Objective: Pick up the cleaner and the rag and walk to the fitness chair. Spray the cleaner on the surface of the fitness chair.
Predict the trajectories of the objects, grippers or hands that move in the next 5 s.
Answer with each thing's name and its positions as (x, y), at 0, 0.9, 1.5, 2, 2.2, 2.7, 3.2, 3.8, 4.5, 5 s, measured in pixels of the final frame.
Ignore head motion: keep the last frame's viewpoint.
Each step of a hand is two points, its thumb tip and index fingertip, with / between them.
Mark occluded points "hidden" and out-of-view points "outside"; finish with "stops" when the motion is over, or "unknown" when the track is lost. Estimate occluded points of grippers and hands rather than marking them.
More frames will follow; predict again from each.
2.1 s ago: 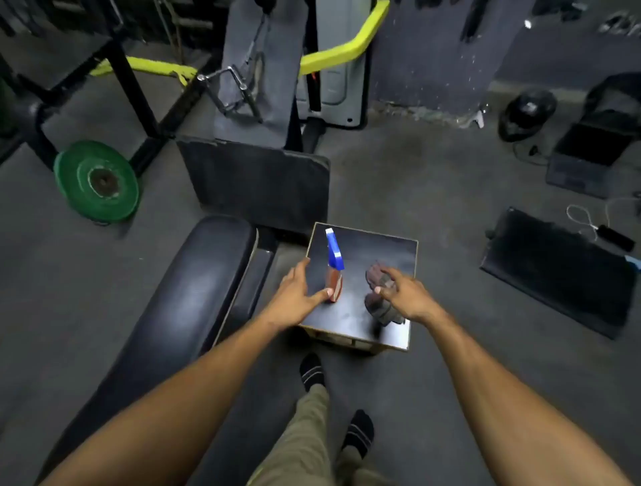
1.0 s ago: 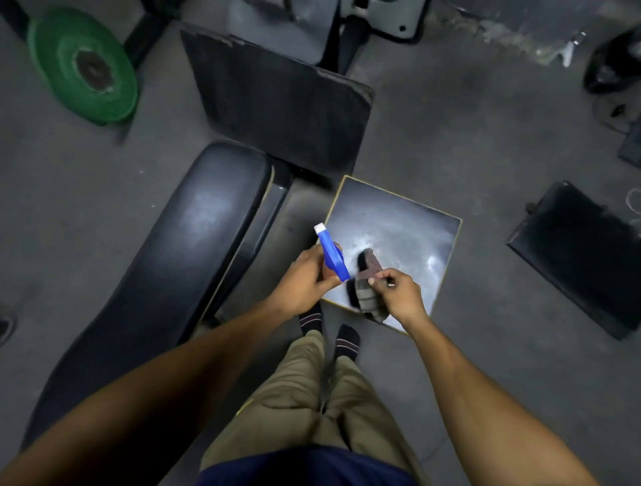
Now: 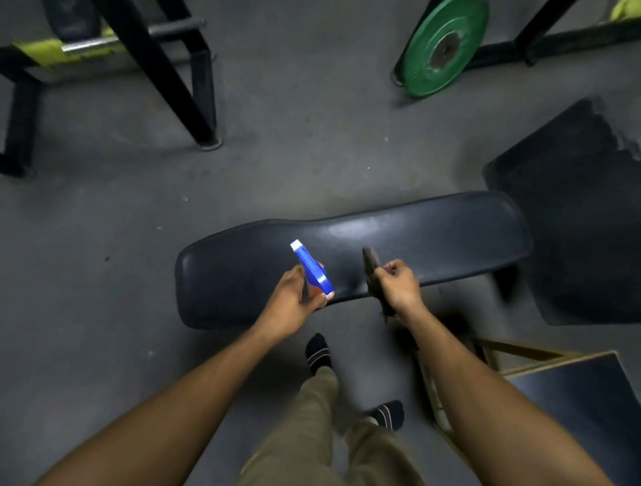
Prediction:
spray bottle with blue nozzle: (314, 278) (296, 237) (435, 273) (505, 290) (491, 291) (419, 300) (431, 279) (448, 273) (448, 296) (421, 300)
plaid rag: (376, 281) (327, 269) (318, 253) stops
left hand: (328, 291)/(323, 276) (308, 251)/(301, 240) (437, 292)/(434, 277) (482, 294)/(480, 280) (438, 274)/(434, 261) (401, 284)/(402, 229) stops
right hand: (376, 271)/(381, 275) (325, 254)/(323, 237) (434, 256)/(430, 248) (511, 270)/(505, 269) (507, 266)/(500, 273) (418, 276)/(419, 286) (435, 257)/(433, 267) (453, 249)/(451, 262) (456, 275)/(454, 285) (419, 280)/(421, 295)

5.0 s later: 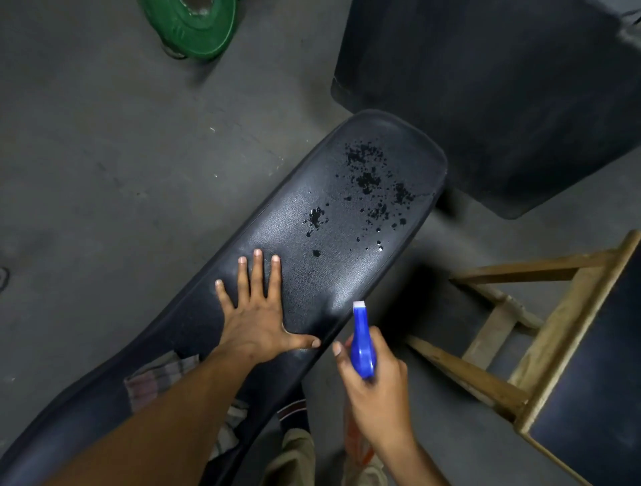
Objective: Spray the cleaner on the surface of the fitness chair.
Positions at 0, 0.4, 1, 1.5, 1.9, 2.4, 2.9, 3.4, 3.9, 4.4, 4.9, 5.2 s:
spray bottle with blue nozzle: (362, 376) (364, 387) (318, 384) (305, 436) (330, 434) (378, 389) (369, 340) (282, 415) outside outside outside outside
left hand: (325, 344)/(271, 255) (323, 344)/(271, 256) (297, 341)/(245, 265) (271, 347)/(216, 279) (279, 315)/(236, 261) (312, 270)/(278, 224) (316, 275)/(277, 232) (230, 371)/(172, 343) outside/(66, 483) outside outside outside
right hand: (336, 348)/(357, 361) (336, 357)/(357, 367) (280, 358)/(303, 369) (266, 415)/(291, 419) (289, 408)/(317, 417) (344, 351)/(373, 369) (328, 331)/(348, 320) (227, 434)/(246, 408) outside outside outside outside

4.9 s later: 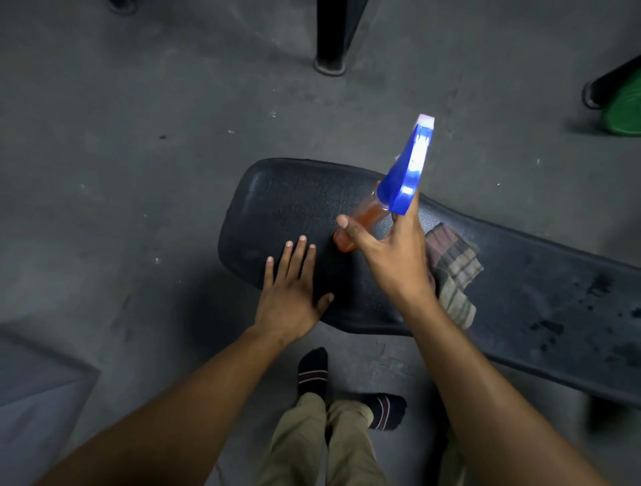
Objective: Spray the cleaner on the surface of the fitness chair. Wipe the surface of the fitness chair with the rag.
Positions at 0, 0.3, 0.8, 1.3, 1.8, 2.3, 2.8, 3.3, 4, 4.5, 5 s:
spray bottle with blue nozzle: (384, 194) (364, 206) stops
plaid rag: (453, 271) (453, 271) (459, 276) (626, 367) (622, 344) outside outside outside outside outside outside
left hand: (330, 290)/(307, 241) (348, 306)/(327, 256) (418, 327)/(406, 271) (532, 344)/(534, 286) (571, 298)/(574, 252) (554, 298)/(564, 254) (550, 303)/(560, 256) (627, 309)/(632, 266) (629, 319)/(623, 271) (632, 320)/(620, 271) (636, 319)/(626, 271)
right hand: (341, 217)/(387, 178) (363, 267)/(407, 210) (460, 303)/(459, 284) (627, 374)/outside (595, 364)/(619, 343) (604, 307)/(638, 300) (639, 311)/outside outside outside outside outside

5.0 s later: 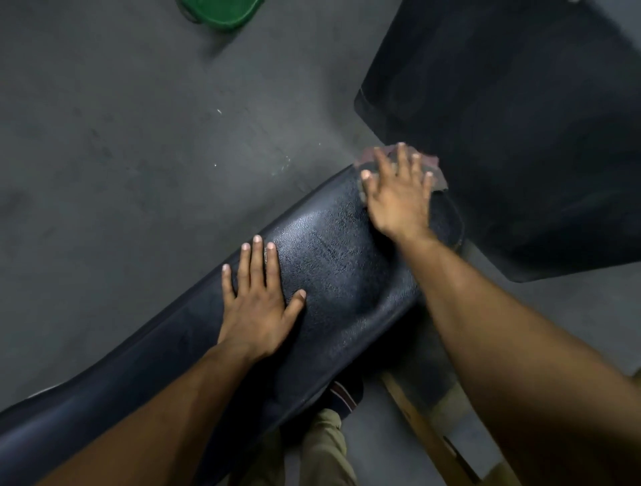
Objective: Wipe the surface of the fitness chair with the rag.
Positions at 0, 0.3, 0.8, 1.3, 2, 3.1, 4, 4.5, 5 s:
plaid rag: (401, 171) (383, 166) (320, 220) (299, 296) (256, 257) (364, 178) (440, 227) (411, 274) (343, 224)
left hand: (301, 287)/(266, 242) (301, 288)/(265, 242) (301, 289)/(266, 241) (240, 317)/(207, 269) (232, 328)/(197, 280) (313, 281)/(286, 228) (335, 278)/(308, 221) (325, 295)/(300, 241) (274, 298)/(235, 252)
right hand: (369, 173)/(378, 149) (358, 173)/(363, 150) (307, 253)/(293, 223) (275, 345)/(270, 305) (246, 292)/(235, 259) (338, 197)/(341, 169) (428, 232)/(437, 207) (386, 298)/(390, 264) (320, 256)/(316, 222)

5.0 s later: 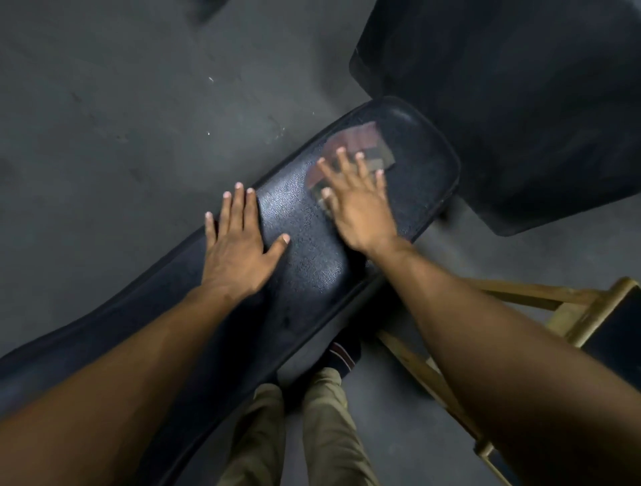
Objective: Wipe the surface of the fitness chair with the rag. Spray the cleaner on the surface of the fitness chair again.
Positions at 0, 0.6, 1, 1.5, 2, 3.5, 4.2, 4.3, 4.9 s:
plaid rag: (350, 160) (302, 164) (317, 249) (239, 251) (275, 242) (352, 182) (357, 206) stops
left hand: (285, 231)/(245, 188) (258, 261)/(211, 218) (235, 296)/(185, 246) (230, 318)/(176, 271) (237, 332)/(181, 293) (260, 330)/(195, 292) (181, 440)/(101, 425) (168, 471)/(87, 458) outside
right hand: (328, 191)/(323, 160) (283, 193)/(275, 166) (303, 295)/(293, 262) (230, 301)/(213, 270) (264, 283)/(250, 253) (332, 238)/(329, 213) (85, 433)/(69, 386) outside outside

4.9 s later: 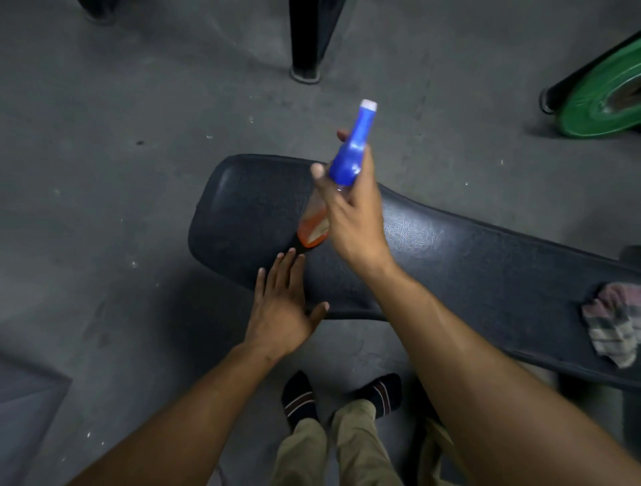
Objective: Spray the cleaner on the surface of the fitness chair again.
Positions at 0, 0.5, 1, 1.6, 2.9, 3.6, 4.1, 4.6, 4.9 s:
spray bottle with blue nozzle: (335, 187) (438, 379) (434, 402) (405, 371) (307, 314) (327, 354) (393, 376) (448, 366) (493, 365)
left hand: (327, 300)/(297, 256) (378, 322)/(363, 272) (378, 324)/(365, 270) (347, 314)/(328, 263) (250, 290)/(211, 256) (241, 292)/(202, 258) (285, 289)/(251, 248) (345, 296)/(319, 246) (388, 305)/(369, 251)
right hand: (319, 169)/(340, 143) (431, 359)/(441, 348) (435, 377)/(449, 387) (398, 350)/(409, 358) (266, 301)/(280, 304) (284, 348)/(292, 342) (359, 356)/(364, 354) (433, 341)/(441, 334) (487, 340)/(499, 336)

